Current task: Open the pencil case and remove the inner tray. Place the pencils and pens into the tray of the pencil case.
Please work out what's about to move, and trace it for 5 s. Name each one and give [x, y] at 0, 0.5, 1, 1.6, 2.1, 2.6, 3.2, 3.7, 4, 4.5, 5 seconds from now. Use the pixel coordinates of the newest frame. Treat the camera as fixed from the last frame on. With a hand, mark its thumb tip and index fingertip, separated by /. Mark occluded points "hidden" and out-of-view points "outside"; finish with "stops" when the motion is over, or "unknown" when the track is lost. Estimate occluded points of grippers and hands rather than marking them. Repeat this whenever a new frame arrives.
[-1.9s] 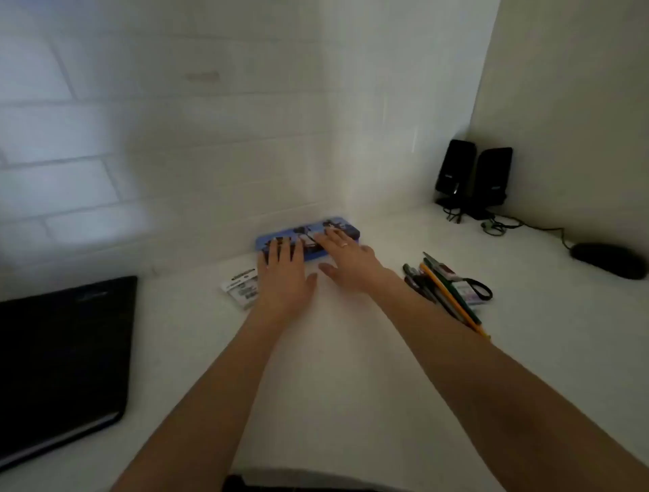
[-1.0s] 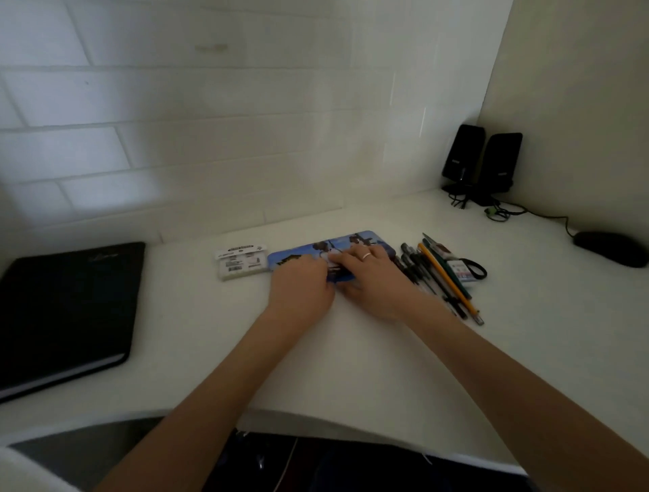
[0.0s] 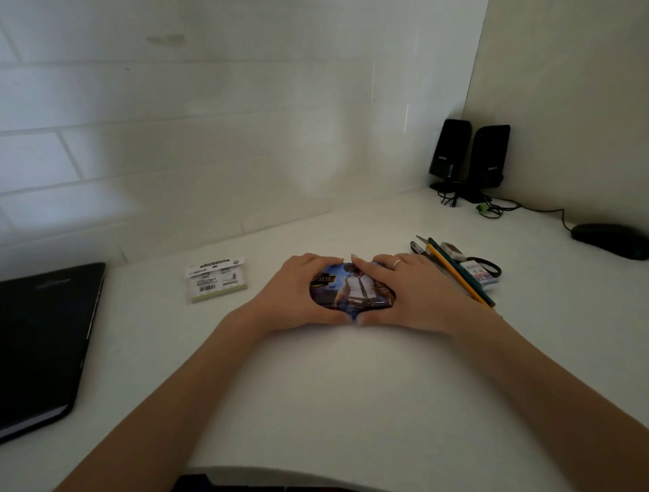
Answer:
blue metal pencil case: [353, 290] [355, 291] [356, 292] [358, 294] [362, 276] [358, 272] [365, 260] [353, 250] [338, 246] stops
blue inner tray: hidden hidden hidden hidden [365, 292] [362, 292] [366, 278] [361, 288] [355, 307] [364, 309] [366, 309]
left hand: [352, 319]/[344, 259] [351, 319]/[346, 258] [351, 321]/[347, 259] [350, 320]/[348, 260] [295, 229]/[307, 239] [289, 249]/[284, 245] [330, 313]/[324, 256] [318, 294]/[308, 257] [313, 275]/[295, 250] [306, 272]/[294, 245] [318, 265]/[322, 259]
right hand: [358, 316]/[351, 253] [357, 316]/[348, 253] [357, 311]/[346, 252] [355, 304]/[346, 252] [397, 246]/[387, 231] [345, 307]/[333, 303] [346, 291]/[347, 288] [344, 305]/[339, 300] [339, 335]/[335, 330] [340, 331]/[338, 332] [471, 258]/[461, 259]

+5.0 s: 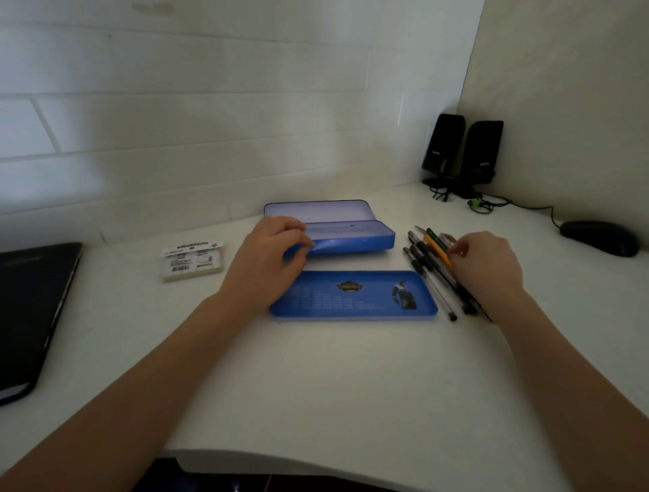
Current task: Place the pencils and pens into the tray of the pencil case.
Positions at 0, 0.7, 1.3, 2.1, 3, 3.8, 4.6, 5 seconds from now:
orange pencil: [446, 260] [447, 264] [357, 284] [349, 279] stops
green pencil: [440, 242] [440, 242] [440, 242] hidden [455, 264] [366, 260] [343, 285] [348, 283]
left hand: [304, 249]/[309, 244] [302, 270]/[322, 262] [328, 278]/[332, 266] [310, 279]/[331, 271] [311, 278]/[331, 273] [286, 284]/[316, 263] [313, 285]/[325, 268] [310, 283]/[324, 269]
right hand: [460, 248]/[450, 250] [439, 253]/[448, 268] [368, 283]/[354, 284] [396, 247]/[390, 250] [454, 275]/[471, 274] [399, 264]/[386, 264] [356, 281]/[352, 280] [450, 241]/[444, 243]

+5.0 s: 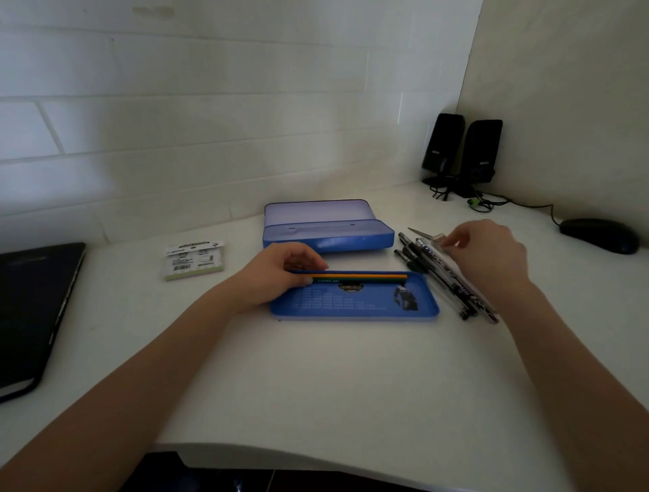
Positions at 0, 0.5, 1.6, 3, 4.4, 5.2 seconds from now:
patterned pencil: [455, 277] [462, 281] [375, 285] [354, 284] stops
white pencil: [450, 278] [450, 278] hidden [451, 273] [350, 260] [352, 280]
left hand: [310, 282]/[324, 267] [310, 281]/[323, 268] [303, 283]/[322, 266] [314, 287]/[327, 268] [322, 252]/[326, 232] [301, 251]/[308, 244]
right hand: [449, 239]/[443, 241] [459, 270]/[458, 260] [379, 284]/[380, 284] [450, 259]/[453, 254] [360, 265]/[352, 260] [372, 273]/[371, 272]

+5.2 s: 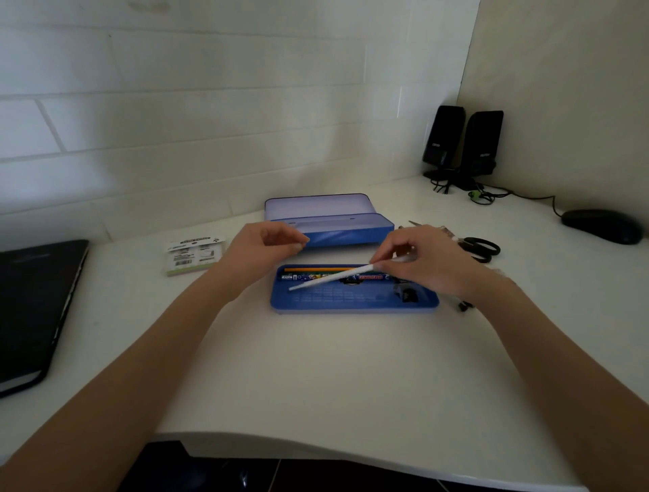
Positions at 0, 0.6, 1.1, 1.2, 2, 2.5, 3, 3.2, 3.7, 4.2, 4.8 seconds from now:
black pencil with silver cap: hidden hidden [445, 261] [445, 261] [451, 272] [441, 251] [361, 276] [361, 284] [354, 283] stops
left hand: [301, 245]/[308, 238] [317, 286]/[325, 261] [316, 284]/[326, 262] [317, 284]/[327, 261] [318, 283]/[328, 261] [318, 284]/[329, 260] [309, 288]/[326, 259] [302, 289]/[325, 261] [314, 292]/[330, 263] stops
right hand: [372, 266]/[371, 265] [357, 276]/[360, 277] [434, 248]/[419, 233] [434, 245]/[421, 228] [444, 258]/[450, 256] [426, 244]/[430, 245] [374, 279]/[359, 277] [375, 283]/[357, 283] [349, 285]/[337, 282] [433, 236]/[424, 234] [445, 258]/[450, 260]

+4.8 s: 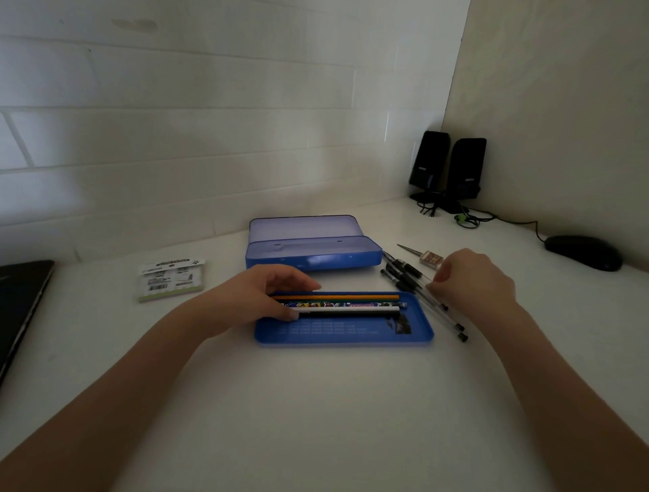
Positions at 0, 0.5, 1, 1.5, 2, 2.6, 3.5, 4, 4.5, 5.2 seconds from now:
clear pen with black grip: [432, 284] [416, 258] [359, 306] [322, 324] [323, 320] stops
clear pen with black cap: [415, 281] [415, 281] [415, 281] [415, 281] [415, 281] [424, 270] [335, 325] [328, 328] stops
left hand: [298, 319]/[316, 289] [300, 314]/[312, 287] [301, 288]/[312, 272] [298, 330]/[320, 291] [293, 323]/[317, 293] [304, 323]/[323, 301] [297, 304]/[312, 277] [297, 325]/[320, 296] [295, 324]/[318, 296] [293, 317]/[316, 296]
right hand: [433, 283]/[439, 286] [413, 257]/[411, 258] [357, 307]/[354, 303] [325, 320]/[326, 318] [421, 262]/[425, 259] [432, 270]/[428, 269] [349, 325]/[341, 321] [361, 284]/[364, 284] [416, 286]/[422, 288] [421, 285]/[419, 280]

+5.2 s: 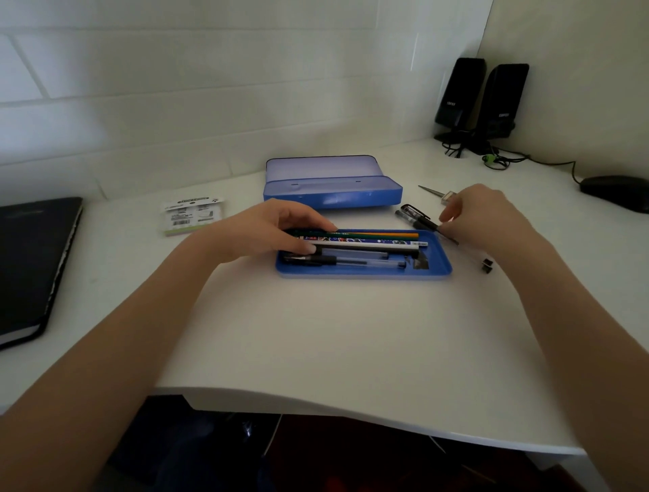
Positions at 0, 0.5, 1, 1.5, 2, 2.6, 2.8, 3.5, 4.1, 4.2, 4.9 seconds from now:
clear pen with black cap: [446, 233] [444, 207] [365, 267] [346, 261] stops
clear gel pen with black cap: [441, 240] [441, 240] [441, 240] [441, 239] [441, 239] [446, 241] [446, 241] [371, 255] [352, 274] stops
left hand: [311, 252]/[334, 232] [322, 259]/[338, 234] [315, 259]/[333, 230] [320, 258]/[337, 230] [319, 255]/[336, 230] [317, 258]/[337, 232] [317, 257]/[337, 231] [308, 202]/[327, 218] [304, 221]/[329, 222] [299, 227]/[328, 217] [302, 237]/[322, 219]
right hand: [441, 224]/[439, 221] [440, 205]/[436, 201] [368, 266]/[361, 264] [358, 238]/[367, 233] [417, 230]/[424, 233] [427, 227]/[435, 229] [439, 242]/[441, 234] [374, 255]/[370, 254] [361, 238]/[362, 239] [381, 227]/[379, 228] [394, 235]/[389, 238]

